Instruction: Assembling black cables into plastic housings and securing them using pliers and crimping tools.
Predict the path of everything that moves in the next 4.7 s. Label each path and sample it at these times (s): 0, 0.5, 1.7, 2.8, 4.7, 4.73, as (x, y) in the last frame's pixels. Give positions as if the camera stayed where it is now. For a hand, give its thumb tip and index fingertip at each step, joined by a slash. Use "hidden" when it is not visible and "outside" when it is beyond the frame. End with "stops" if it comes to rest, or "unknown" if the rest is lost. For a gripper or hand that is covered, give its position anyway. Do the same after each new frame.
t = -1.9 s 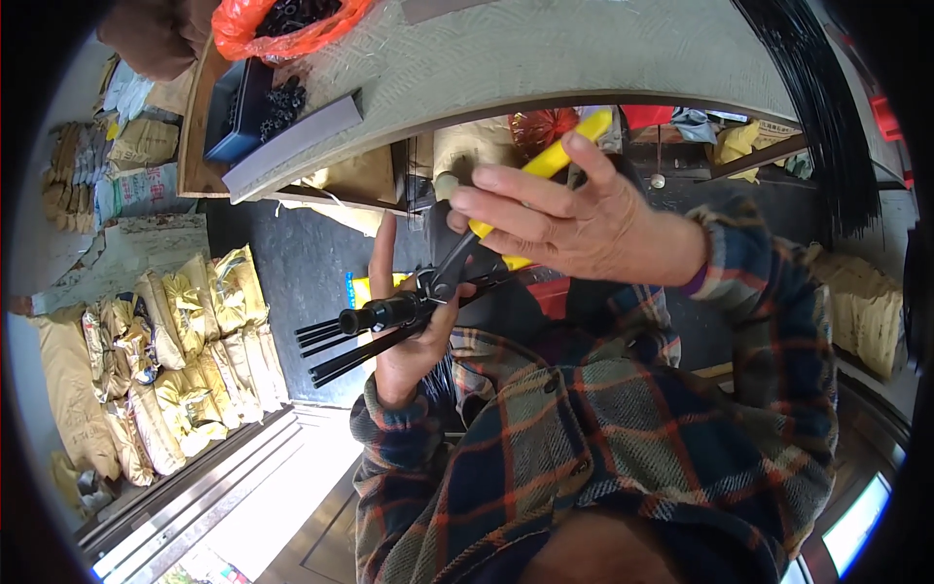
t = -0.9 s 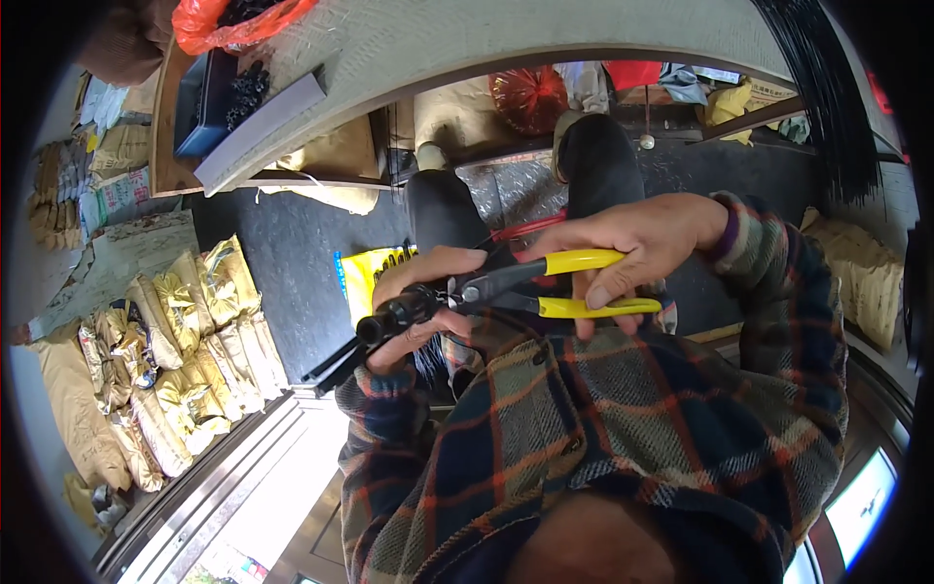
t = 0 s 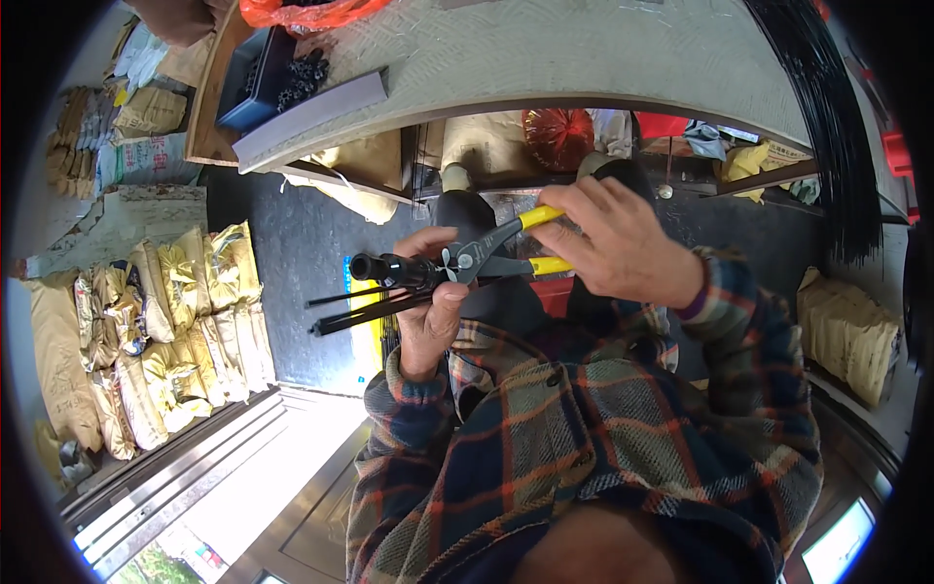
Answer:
yellow-handled pliers: (522, 242) (533, 295) (494, 216) outside (529, 186) (519, 184)
bundle of black ribs with plastic housing: (412, 280) (418, 252) (417, 244) (415, 243) (437, 303) (433, 302)
left hand: (450, 293)/(434, 228) (380, 274)/(474, 223) (371, 243)/(426, 201) (396, 244)/(428, 200) (431, 313)/(469, 262) (433, 307)/(469, 261)
right hand: (563, 248)/(545, 228) (576, 311)/(575, 325) (513, 246)/(522, 214) outside (465, 303)/(463, 284) (462, 302)/(461, 283)

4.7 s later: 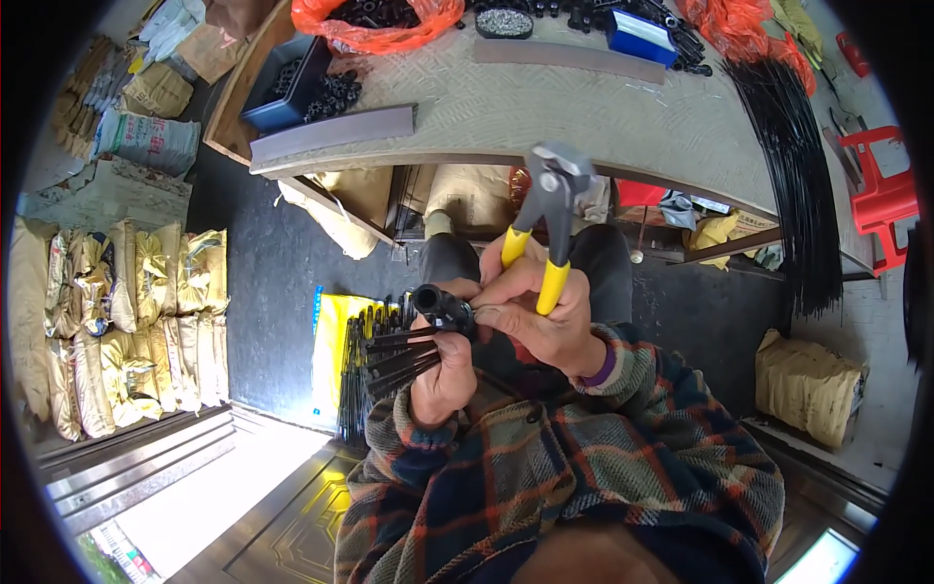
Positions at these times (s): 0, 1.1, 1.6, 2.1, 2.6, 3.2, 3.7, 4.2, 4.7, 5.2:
yellow-handled pliers: (544, 228) (544, 269) (563, 302) (555, 296) (486, 310) (493, 314) (532, 319) (553, 296) (527, 285) (606, 110)
bundle of black ribs with plastic housing: (448, 323) (447, 325) (443, 324) (444, 324) (377, 355) (390, 369) (415, 346) (441, 336) (426, 308) (391, 301)
left hand: (456, 324)/(480, 292) (441, 338)/(455, 268) (433, 345)/(482, 296) (448, 344)/(472, 296) (418, 401)/(401, 317) (436, 405)/(418, 344) (399, 377)/(441, 313) (429, 360)/(472, 316) (416, 328)/(463, 275) (377, 298)/(383, 274)
right hand: (481, 323)/(482, 306) (583, 265)/(564, 236) (609, 330)/(581, 309) (582, 315)/(571, 294) (514, 302)/(502, 284) (513, 299)/(529, 291) (567, 322)/(545, 312) (587, 319)/(568, 289) (552, 309)/(537, 281) (560, 226)/(558, 199)

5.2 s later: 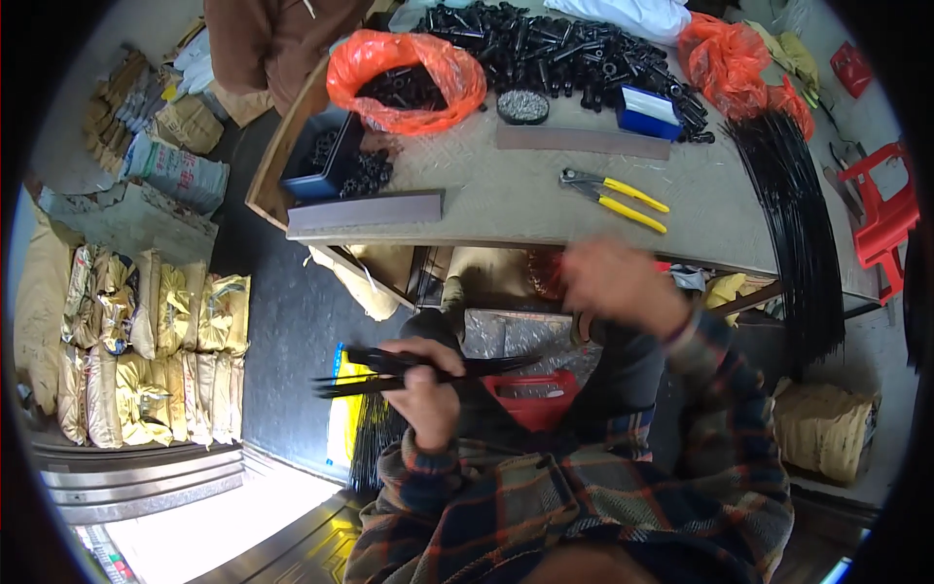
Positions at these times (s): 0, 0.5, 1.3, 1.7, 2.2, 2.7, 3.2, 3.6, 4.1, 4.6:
bundle of black ribs with plastic housing: (426, 371) (662, 326) (560, 337) (550, 429) (477, 341) (477, 329) (528, 327) (615, 331) (615, 316) (616, 303)
small black plastic ring cap: hidden hidden hidden hidden hidden hidden (547, 263) (652, 287) (644, 269) (634, 266)
left hand: (415, 368)/(419, 346) (510, 295)/(534, 300) (556, 342)/(549, 320) (545, 456)/(559, 425) (482, 349)/(477, 336) (484, 343)/(495, 325) (536, 325)/(519, 305) (624, 321)/(614, 291) (622, 305)/(608, 271) (628, 303)/(612, 268)
right hand: (578, 302)/(577, 278) (779, 365)/(749, 336) (565, 353)/(567, 323) (569, 440)/(578, 419) (414, 164)/(405, 155) (416, 154)/(415, 140) (570, 276)/(560, 253) (670, 321)/(662, 288) (651, 277)/(658, 270) (649, 272)/(654, 262)

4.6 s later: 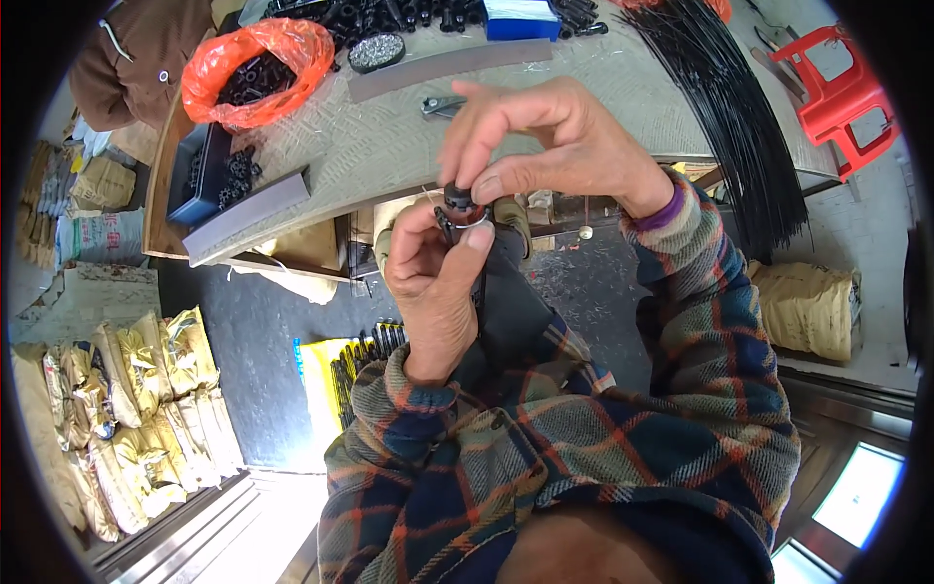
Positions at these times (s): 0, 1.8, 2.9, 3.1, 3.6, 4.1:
bundle of black ribs with plastic housing: (467, 241) (398, 321) (375, 347) (383, 335) (393, 322) (388, 366)
small black plastic ring cap: (458, 196) (386, 304) (358, 342) (366, 331) (376, 318) (366, 377)
left hand: (484, 236)/(450, 203) (378, 332)/(375, 291) (348, 361)/(360, 331) (355, 349)/(363, 323) (369, 334)/(364, 304) (380, 377)/(355, 331)
right hand: (482, 195)/(484, 181) (418, 342)/(426, 305) (385, 357)/(383, 319) (389, 346)/(384, 307) (400, 336)/(399, 306) (406, 348)/(394, 326)

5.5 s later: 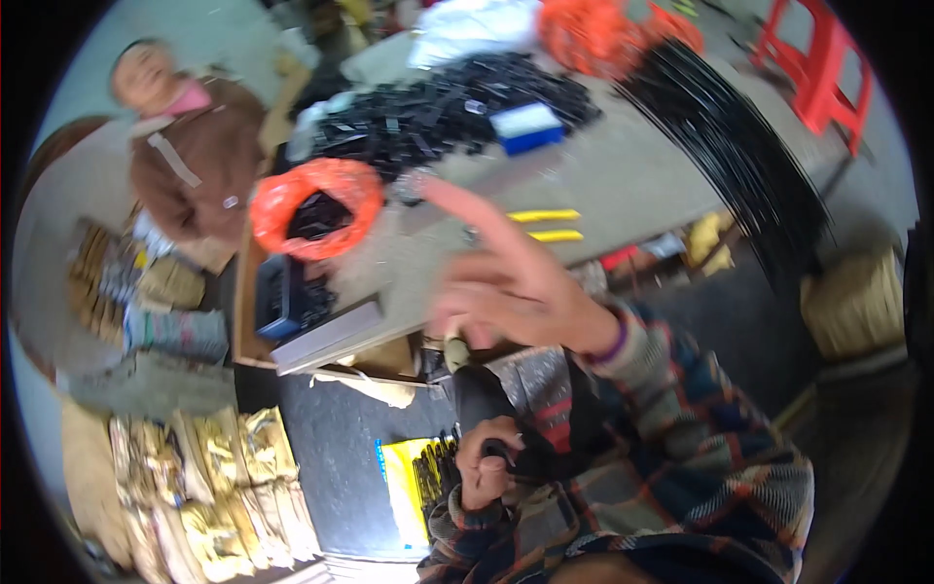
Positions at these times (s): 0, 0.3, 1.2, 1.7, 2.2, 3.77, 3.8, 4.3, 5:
bundle of black ribs with plastic housing: (499, 451) (475, 442) (534, 417) (556, 425) (550, 419) (520, 415) (517, 417) (521, 461) (515, 433)
small black plastic ring cap: (495, 448) (465, 439) (529, 418) (547, 429) (537, 424) (502, 428) (500, 429) (520, 460) (514, 431)
left hand: (493, 470)/(517, 441) (461, 463)/(484, 433) (536, 421)/(546, 416) (562, 441)/(556, 426) (552, 439)/(546, 425) (519, 440)/(519, 427) (514, 441)/(517, 429) (526, 488)/(535, 455) (531, 440)/(532, 427)
right hand: (469, 291)/(440, 180) (461, 340)/(436, 244) (512, 443)/(500, 419) (509, 439)/(506, 420) (522, 439)/(518, 422) (510, 451)/(488, 430) (509, 451)/(485, 430) (417, 439)/(409, 450) (553, 346)/(555, 342)

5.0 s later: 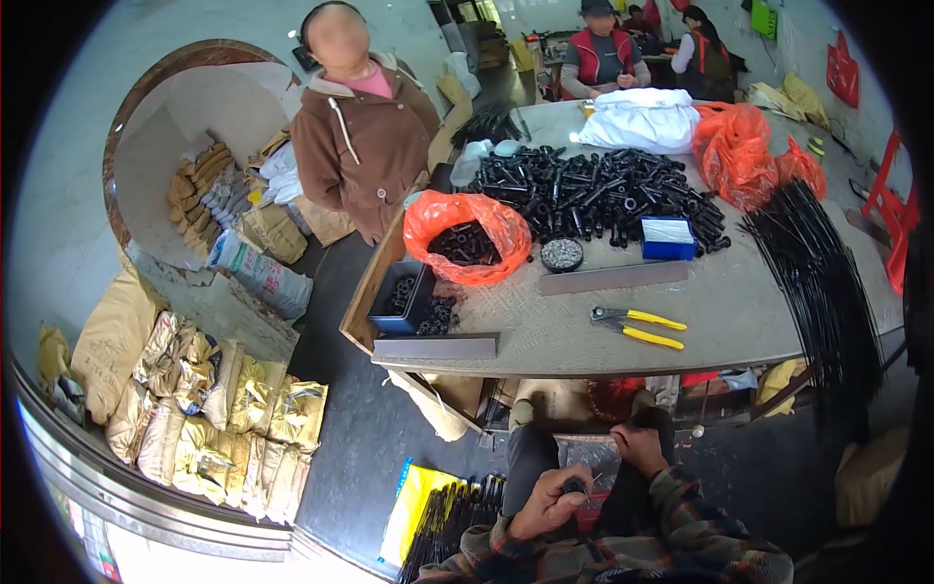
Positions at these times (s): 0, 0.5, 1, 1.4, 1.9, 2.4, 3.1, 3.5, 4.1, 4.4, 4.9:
bundle of black ribs with plastic housing: (574, 488) (574, 490) (556, 491) (559, 494) (542, 493) (577, 492) (585, 487) (581, 493) (585, 485) stops
small black plastic ring cap: (574, 486) (574, 487) (553, 488) (558, 492) (540, 491) (576, 490) (585, 485) (581, 490) (585, 484) stops
left hand: (587, 496)/(587, 489) (582, 500)/(587, 492) (560, 499)/(568, 494) (548, 505)/(560, 487) (546, 500)/(557, 493) (590, 500)/(590, 494) (596, 495)/(598, 489) (593, 500)/(594, 495) (586, 495)/(596, 491) stops
right hand: (614, 439)/(617, 437) (612, 437)/(615, 437) (635, 324)/(633, 301) (422, 475)/(379, 461) (602, 429)/(591, 431) (621, 470)/(622, 465) (620, 464)/(621, 460) stops

